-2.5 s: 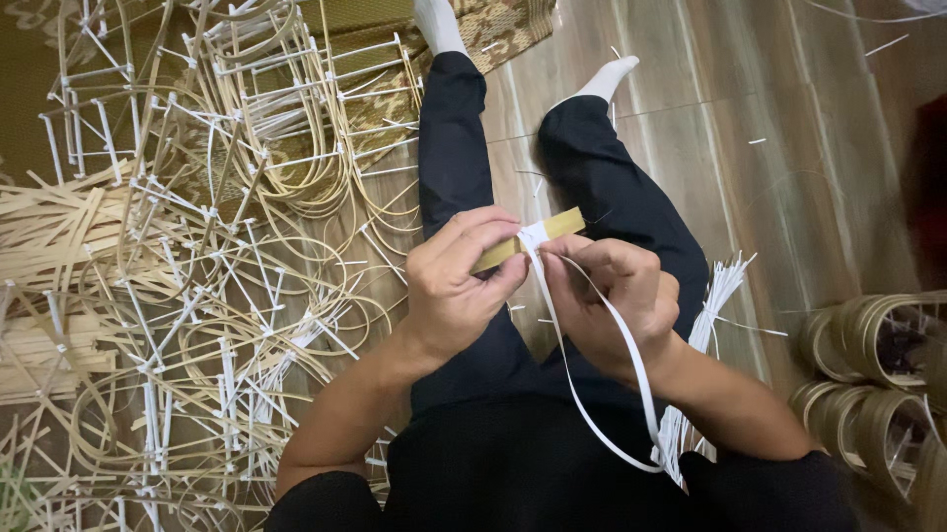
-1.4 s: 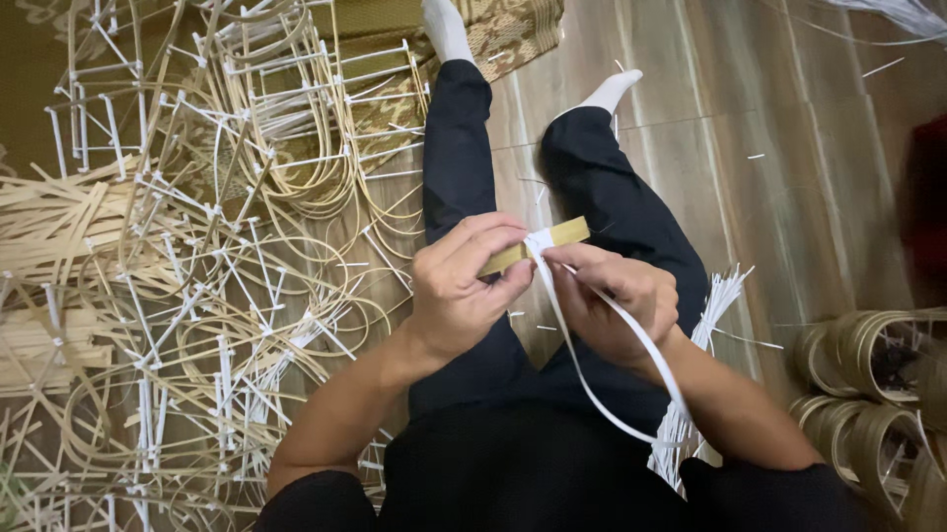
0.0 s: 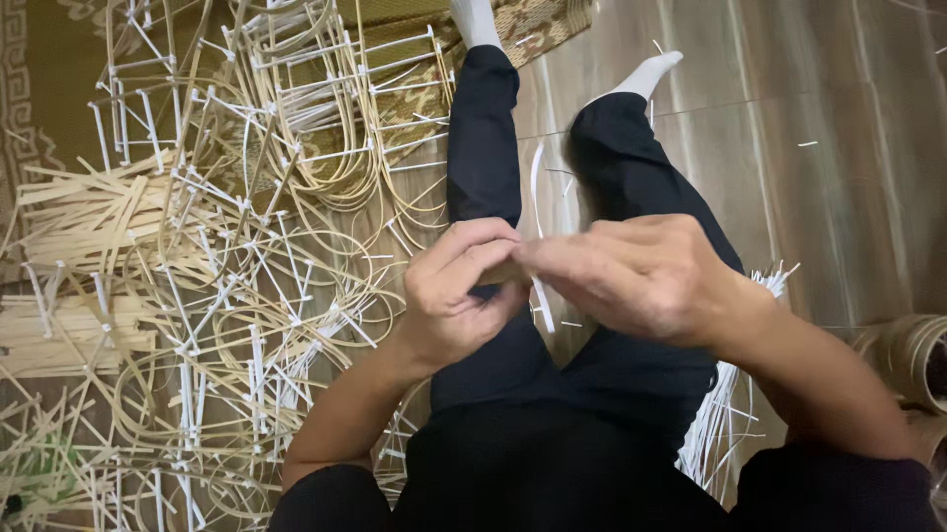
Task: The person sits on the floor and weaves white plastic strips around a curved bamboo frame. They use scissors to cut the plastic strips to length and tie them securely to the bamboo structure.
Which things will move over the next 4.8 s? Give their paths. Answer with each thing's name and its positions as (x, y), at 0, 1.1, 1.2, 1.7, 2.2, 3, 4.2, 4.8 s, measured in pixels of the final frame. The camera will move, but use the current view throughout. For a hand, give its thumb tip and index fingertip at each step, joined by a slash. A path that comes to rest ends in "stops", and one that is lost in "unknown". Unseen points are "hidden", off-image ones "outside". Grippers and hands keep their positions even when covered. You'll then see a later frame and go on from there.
curved bamboo frame: (503, 270) (540, 252) (542, 257) (505, 225) (513, 233) (528, 231) (534, 250) (524, 249)
white plastic strip: (543, 303) (534, 273) (530, 263) (590, 279) (642, 269) (571, 287) (517, 259) (380, 335)
left hand: (523, 274)/(520, 243) (517, 265)/(517, 251) (516, 267)/(517, 254) (481, 248)/(484, 236) (467, 246)/(485, 224) (524, 243)/(508, 219) (538, 267)/(512, 229) (509, 261)/(509, 255)
right hand: (553, 260)/(541, 247) (562, 212)/(553, 148) (540, 219)/(527, 158) (657, 238)/(702, 168) (586, 315)/(587, 297) (594, 385)/(595, 314) (531, 206)/(536, 165) (523, 315)/(568, 257)

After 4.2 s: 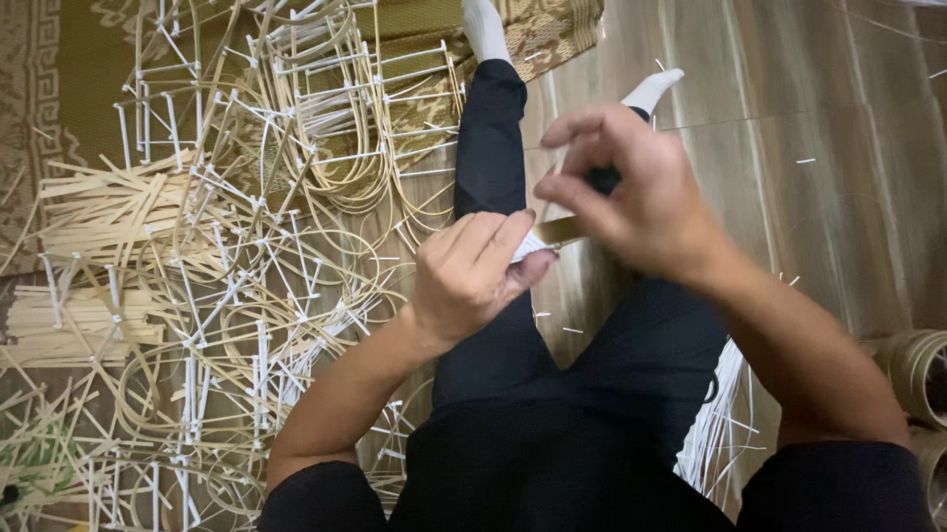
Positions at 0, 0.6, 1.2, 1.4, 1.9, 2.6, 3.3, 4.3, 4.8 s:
curved bamboo frame: (547, 235) (537, 234) (484, 235) (472, 189) (459, 196) (454, 226) (443, 234) (430, 240) (459, 243)
white plastic strip: (531, 244) (398, 313) (422, 299) (365, 337) (368, 288) (315, 347) (301, 348) (332, 379) (419, 324)
left hand: (551, 252)/(526, 214) (523, 246)/(523, 238) (467, 274)/(464, 261) (414, 276)/(401, 261) (446, 254)/(438, 253) (436, 248)/(427, 256) (417, 253)/(414, 252) (413, 266)/(407, 268) (428, 225)/(435, 220)
right hand: (545, 192)/(550, 152) (535, 298)/(580, 237) (521, 236)/(520, 197) (503, 198)/(505, 156) (486, 206)/(487, 169) (470, 235)/(464, 198) (443, 244)/(435, 220) (439, 252)/(433, 234) (468, 250)/(469, 239)

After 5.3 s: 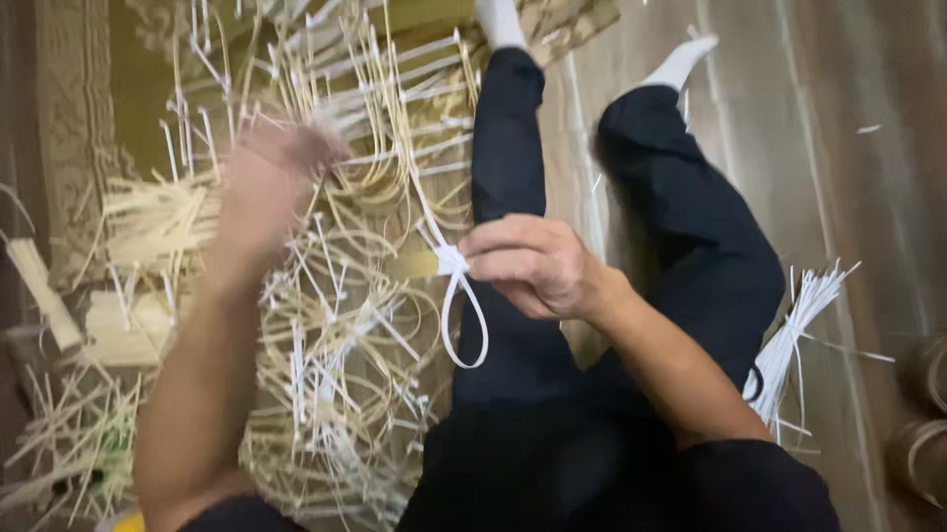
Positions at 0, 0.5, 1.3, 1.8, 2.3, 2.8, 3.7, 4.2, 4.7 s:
curved bamboo frame: (435, 263) (458, 252) (476, 225) (489, 186) (537, 188) (528, 218) (369, 94) (389, 294) (459, 376)
white plastic strip: (448, 296) (441, 168) (422, 320) (426, 313) (468, 326) (490, 263) (174, 114) (491, 386) (527, 415)
left hand: (348, 171)/(366, 169) (417, 210)/(433, 216) (459, 265)/(446, 259) (459, 237)/(452, 229) (485, 261)/(479, 257) (480, 250)/(482, 211) (199, 140)/(218, 134) (495, 314)/(502, 304) (533, 339)/(551, 330)
right hand: (481, 262)/(475, 260) (485, 261)/(480, 260) (496, 221)/(483, 211) (513, 192)/(505, 150) (507, 236)/(511, 220) (491, 246)/(482, 250) (607, 321)/(591, 291) (526, 308)/(515, 281) (540, 347)/(525, 324)

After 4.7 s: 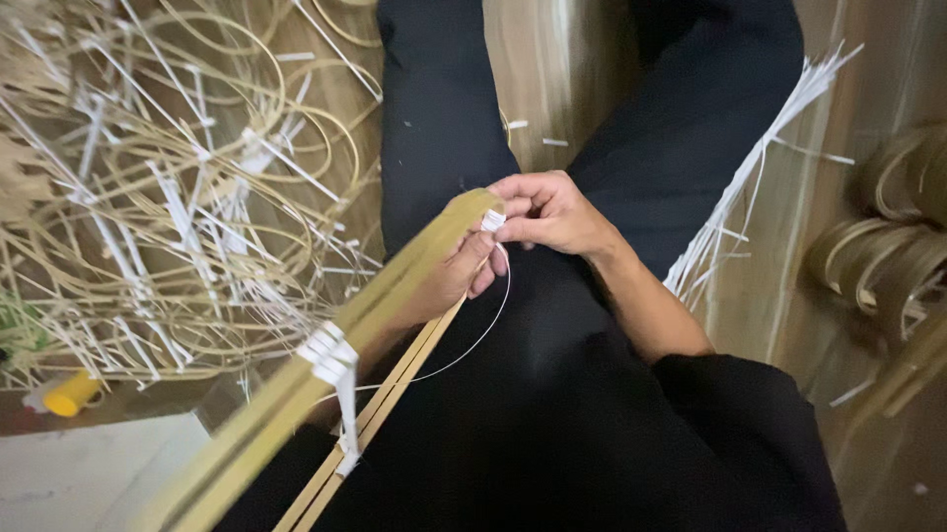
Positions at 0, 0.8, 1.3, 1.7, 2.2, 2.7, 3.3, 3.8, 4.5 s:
curved bamboo frame: (392, 284) (365, 261) (363, 266) (362, 266) (353, 257) stops
white plastic strip: (485, 328) (434, 242) (488, 236) (494, 233) (492, 233) (491, 235) (487, 235) stops
left hand: (490, 229)/(512, 209) (240, 310)/(245, 304) (483, 271)/(483, 264) (492, 256)/(497, 239) (496, 249)/(490, 246) (494, 260)/(490, 256) (496, 257)/(490, 254) (493, 260)/(486, 254) (492, 265)/(490, 253)
right hand: (497, 230)/(476, 196) (506, 231)/(484, 186) (504, 233)/(481, 189) (506, 238)/(483, 188) (505, 239)/(483, 189) (503, 242)/(482, 190) (500, 244)/(479, 193) stops

